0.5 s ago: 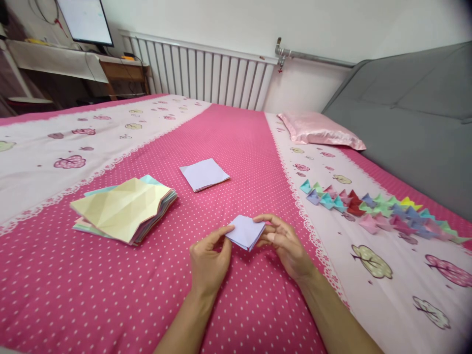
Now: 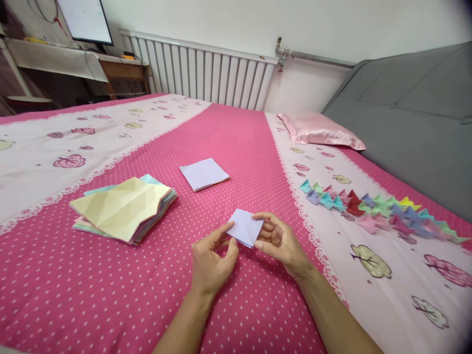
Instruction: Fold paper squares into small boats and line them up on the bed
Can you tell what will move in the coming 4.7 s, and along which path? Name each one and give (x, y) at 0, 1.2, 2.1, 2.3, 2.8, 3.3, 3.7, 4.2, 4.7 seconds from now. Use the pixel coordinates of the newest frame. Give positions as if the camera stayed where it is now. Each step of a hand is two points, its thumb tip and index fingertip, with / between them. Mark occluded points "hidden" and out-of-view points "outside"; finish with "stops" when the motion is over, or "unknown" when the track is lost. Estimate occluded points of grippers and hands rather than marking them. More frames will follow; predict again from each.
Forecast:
small folded lavender origami paper: (246, 228) (248, 236) (249, 241) (247, 247) (242, 244) (242, 249) (243, 254) (240, 256) (222, 243)
left hand: (234, 240)/(232, 223) (245, 240)/(241, 233) (245, 239)/(242, 228) (252, 247)/(252, 240) (244, 239)/(245, 242) (246, 241)/(247, 242) (249, 244)/(249, 251) (242, 244)/(245, 249) (216, 243)/(218, 241)
right hand: (255, 243)/(255, 218) (252, 239)/(248, 235) (251, 234)/(262, 221) (249, 239)/(257, 226) (254, 234)/(251, 233) (255, 231)/(254, 243) (247, 241)/(253, 247) (255, 230)/(252, 249) (260, 237)/(245, 241)

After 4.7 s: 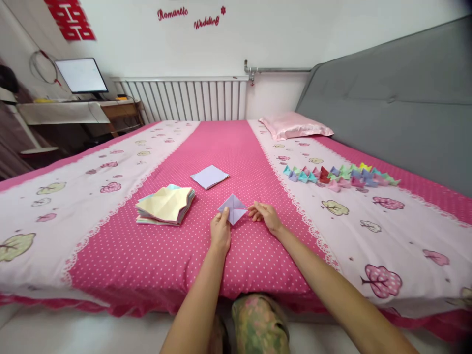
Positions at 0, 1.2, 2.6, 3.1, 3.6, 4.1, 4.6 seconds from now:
small folded lavender origami paper: (233, 208) (232, 199) (263, 175) (265, 176) (258, 172) stops
left hand: (230, 208)/(231, 209) (232, 203)/(230, 200) (267, 179)/(265, 178) (270, 180)/(268, 177) (263, 177)/(261, 175) stops
right hand: (256, 202)/(248, 210) (247, 206)/(245, 203) (272, 173)/(270, 179) (273, 172)/(274, 179) (267, 176)/(263, 172) stops

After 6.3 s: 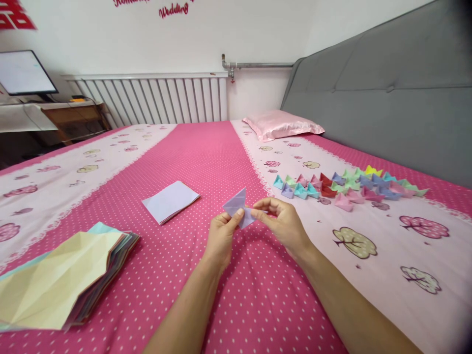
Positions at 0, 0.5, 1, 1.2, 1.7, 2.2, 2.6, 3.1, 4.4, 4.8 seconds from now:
small folded lavender origami paper: (239, 208) (249, 214) (252, 220) (252, 219) (252, 219) (253, 218) (254, 219) (257, 214) (245, 211) (247, 212)
left hand: (245, 211)/(249, 213) (240, 210)/(242, 212) (242, 210)/(243, 206) (243, 210)/(246, 205) (245, 213)/(245, 211) (247, 216)/(246, 211) (248, 219)/(250, 220) (245, 218)/(244, 221) (243, 214)/(243, 223) (239, 209)/(246, 204)
right hand: (253, 211)/(254, 208) (254, 211)/(251, 205) (257, 209)/(251, 213) (252, 215)/(254, 211) (250, 217)/(250, 212) (252, 214)/(250, 213) (253, 216)/(250, 217) (253, 217)/(253, 207) stops

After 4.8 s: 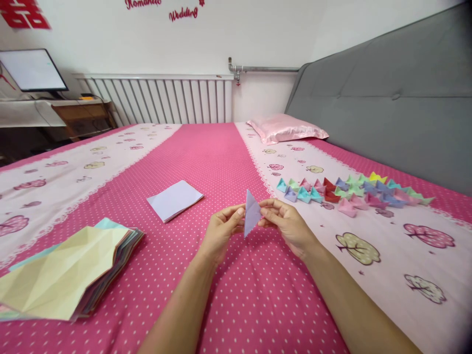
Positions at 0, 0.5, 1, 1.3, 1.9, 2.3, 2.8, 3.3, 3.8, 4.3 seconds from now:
small folded lavender origami paper: (251, 212) (251, 218) (249, 226) (245, 227) (242, 219) (241, 219) (252, 225) (244, 217) (250, 222) (258, 221)
left hand: (245, 209)/(250, 205) (247, 213)/(252, 206) (261, 227)/(264, 215) (256, 219)/(260, 210) (247, 220)/(254, 209) (254, 227)/(260, 212) (254, 221)/(248, 201) (238, 214)/(244, 200) (257, 220)/(254, 202) (266, 226)/(265, 224)
right hand: (262, 209)/(259, 207) (258, 212)/(256, 211) (256, 214)/(251, 213) (253, 217)/(246, 215) (261, 224)/(242, 203) (257, 226)/(233, 218) (260, 220)/(243, 214) (245, 236)/(237, 207) (256, 213)/(256, 192) (263, 205)/(263, 211)

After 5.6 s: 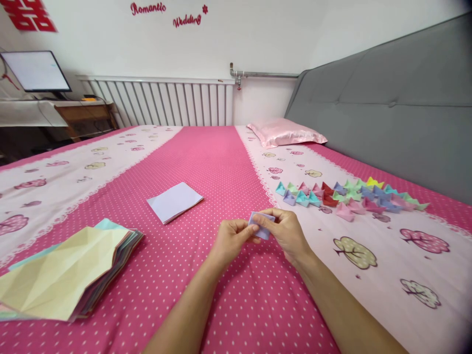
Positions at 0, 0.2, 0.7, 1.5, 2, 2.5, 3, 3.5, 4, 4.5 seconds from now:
small folded lavender origami paper: (261, 225) (262, 227) (256, 217) (259, 212) (257, 218) (256, 226) (247, 217) (250, 215) (248, 233) (248, 234)
left hand: (262, 226)/(263, 235) (264, 227)/(263, 235) (253, 217)/(253, 223) (247, 213)/(255, 213) (254, 222)/(251, 207) (262, 230)/(266, 221) (250, 222)/(250, 209) (248, 218)/(244, 215) (242, 237)/(245, 236) (243, 233)/(245, 240)
right hand: (255, 216)/(255, 219) (256, 216)/(258, 222) (264, 207)/(260, 208) (266, 204)/(261, 210) (263, 207)/(258, 214) (260, 211)/(262, 211) (252, 226)/(246, 214) (257, 219)/(253, 212) (251, 237)/(248, 233) (255, 233)/(252, 236)

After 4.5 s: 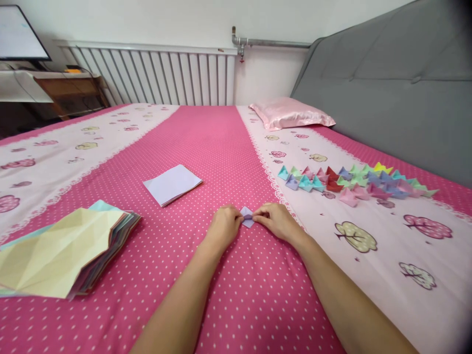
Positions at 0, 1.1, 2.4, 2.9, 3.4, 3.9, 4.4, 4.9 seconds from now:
small folded lavender origami paper: (247, 217) (245, 217) (251, 200) (249, 210) (246, 214) (243, 201) (249, 206) (250, 213)
left hand: (241, 217)/(243, 223) (230, 220)/(234, 220) (247, 201)/(246, 205) (251, 203)/(250, 205) (246, 199)/(248, 210) (239, 194)/(243, 196) (246, 205)/(247, 203) (251, 209)/(248, 207)
right hand: (254, 217)/(250, 219) (250, 214)/(254, 216) (255, 202)/(256, 195) (253, 204)/(255, 208) (252, 204)/(250, 217) (245, 213)/(248, 196) (253, 209)/(247, 209) (253, 213)/(248, 208)

